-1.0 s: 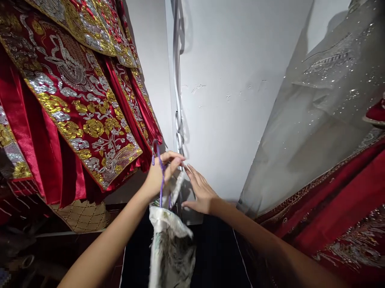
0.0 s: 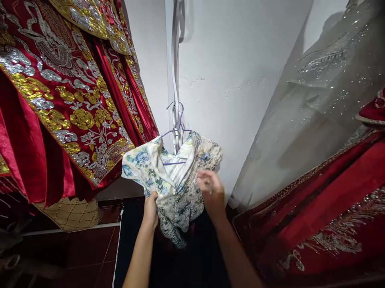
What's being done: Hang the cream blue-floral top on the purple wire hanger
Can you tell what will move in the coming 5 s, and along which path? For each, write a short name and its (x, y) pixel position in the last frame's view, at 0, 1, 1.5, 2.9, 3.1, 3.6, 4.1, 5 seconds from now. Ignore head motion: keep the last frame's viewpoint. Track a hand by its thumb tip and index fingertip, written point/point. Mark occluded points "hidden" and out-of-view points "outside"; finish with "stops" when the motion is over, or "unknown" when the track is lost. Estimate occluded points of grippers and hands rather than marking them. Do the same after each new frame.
cream blue-floral top: (176, 186) (183, 180) (179, 177) (181, 182) (191, 189) (193, 216) (188, 222) (181, 192)
left hand: (162, 192)/(161, 195) (184, 203)/(183, 203) (181, 197)/(180, 199) (138, 179)/(139, 181) (157, 186)/(162, 188) (196, 206)/(196, 195) (180, 214)/(184, 225) (144, 160)/(148, 163)
right hand: (196, 182)/(196, 175) (181, 203)/(180, 210) (189, 141)/(187, 147) (180, 201)/(180, 212) (177, 214)/(180, 227) (199, 188)/(186, 193) (193, 202)/(189, 200) (207, 168)/(209, 167)

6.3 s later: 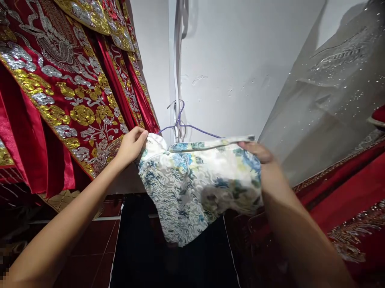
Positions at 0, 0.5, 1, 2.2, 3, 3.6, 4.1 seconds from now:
cream blue-floral top: (192, 184) (182, 180) (185, 200) (184, 181) (180, 182) (178, 181) (181, 177)
purple wire hanger: (183, 132) (180, 131) (165, 144) (177, 141) (178, 142) (171, 141) (179, 143)
left hand: (149, 134)/(149, 136) (147, 137)/(148, 140) (167, 141)/(177, 150) (183, 191)/(180, 190) (175, 178)/(174, 180) (176, 182)/(174, 186) (189, 199)/(186, 208)

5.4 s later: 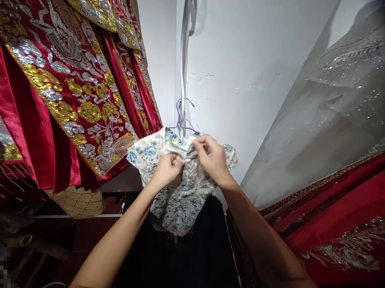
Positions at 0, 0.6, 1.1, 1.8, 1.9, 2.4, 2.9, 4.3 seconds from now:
cream blue-floral top: (182, 180) (190, 183) (161, 223) (186, 217) (183, 226) (178, 194) (185, 196) (181, 184)
left hand: (186, 164)/(185, 167) (164, 143)/(164, 147) (143, 187)/(144, 189) (172, 193)/(172, 182) (172, 193)/(173, 177) (153, 192)/(150, 200) (145, 180)/(150, 178) (152, 142)/(151, 149)
right hand: (196, 142)/(194, 146) (248, 184)/(250, 191) (195, 192)/(186, 195) (190, 205)/(186, 173) (184, 214)/(174, 182) (195, 153)/(193, 141) (212, 165)/(215, 172) (224, 150)/(217, 150)

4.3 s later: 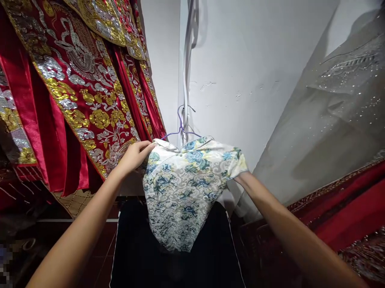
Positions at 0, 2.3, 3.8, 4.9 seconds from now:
cream blue-floral top: (185, 188) (180, 180) (185, 182) (188, 182)
purple wire hanger: (182, 134) (185, 143) stops
left hand: (156, 146)/(155, 153) (178, 189)/(177, 185) (191, 202)/(191, 201) (188, 140)/(190, 143)
right hand: (227, 153)/(220, 154) (210, 167)/(218, 146) (190, 199)/(190, 208) (199, 155)/(198, 161)

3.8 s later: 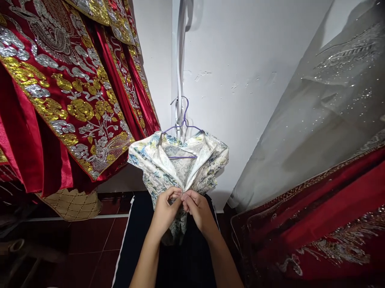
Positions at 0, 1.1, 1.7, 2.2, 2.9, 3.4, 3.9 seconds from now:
cream blue-floral top: (179, 178) (181, 178) (182, 186) (180, 211) (183, 195) (182, 203) (185, 201)
purple wire hanger: (182, 138) (182, 138) (182, 138) (182, 138) (182, 138) (182, 138) (201, 143)
left hand: (185, 197)/(185, 196) (181, 133)/(183, 137) (149, 191)/(151, 182) (201, 204)/(207, 204) (166, 200)/(166, 209) (148, 195)/(144, 198) (164, 149)/(169, 142)
right hand: (184, 195)/(184, 203) (193, 149)/(192, 155) (180, 193)/(180, 201) (205, 177)/(183, 188) (193, 154)/(187, 149) (208, 174)/(201, 163) (210, 184)/(199, 163)

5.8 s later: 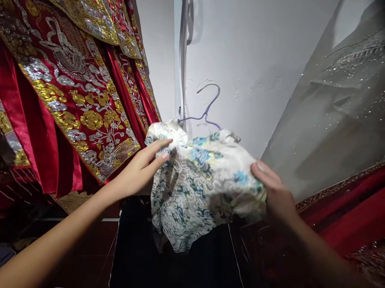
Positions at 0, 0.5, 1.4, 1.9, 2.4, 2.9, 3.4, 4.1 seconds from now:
cream blue-floral top: (196, 186) (156, 239) (183, 186) (182, 180) (182, 181) (183, 179) (185, 181) (184, 184)
purple wire hanger: (203, 122) (156, 214) (180, 142) (179, 142) (179, 143) (180, 133) stops
left hand: (172, 155)/(177, 141) (149, 218)/(143, 231) (185, 189)/(182, 178) (181, 175)/(179, 177) (180, 180)/(178, 184) (187, 200)/(182, 212) (183, 169)/(185, 174) (195, 157)/(190, 164)
right hand: (247, 165)/(237, 163) (196, 193)/(194, 179) unknown

